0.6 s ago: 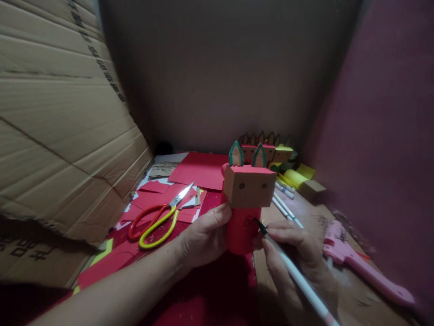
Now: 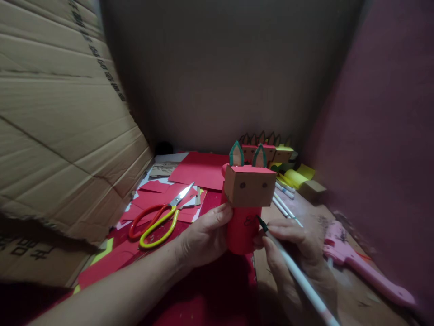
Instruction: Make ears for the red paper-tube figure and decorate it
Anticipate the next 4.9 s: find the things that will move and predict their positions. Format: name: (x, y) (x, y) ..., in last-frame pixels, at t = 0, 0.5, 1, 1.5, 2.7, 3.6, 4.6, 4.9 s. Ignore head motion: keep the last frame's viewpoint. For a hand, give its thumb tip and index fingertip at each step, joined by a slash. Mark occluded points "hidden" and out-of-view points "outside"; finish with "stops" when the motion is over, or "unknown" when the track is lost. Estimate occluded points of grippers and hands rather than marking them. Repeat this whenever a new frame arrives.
right hand: (270, 242)/(274, 237) (265, 247)/(269, 243) (270, 241)/(275, 239) (269, 243)/(274, 241) (268, 244)/(271, 240) (268, 244)/(269, 243) (267, 245)/(268, 245) (271, 248)/(274, 246)

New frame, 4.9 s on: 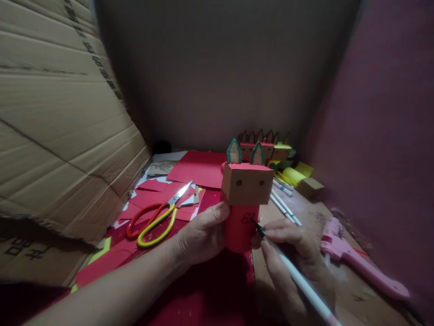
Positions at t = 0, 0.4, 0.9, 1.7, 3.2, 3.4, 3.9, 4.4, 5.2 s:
right hand: (268, 245)/(271, 242) (266, 242)/(269, 237) (266, 241)/(270, 237) (270, 239)/(274, 235) (266, 237)/(270, 232) (266, 238)/(269, 232) (264, 241)/(267, 235) stops

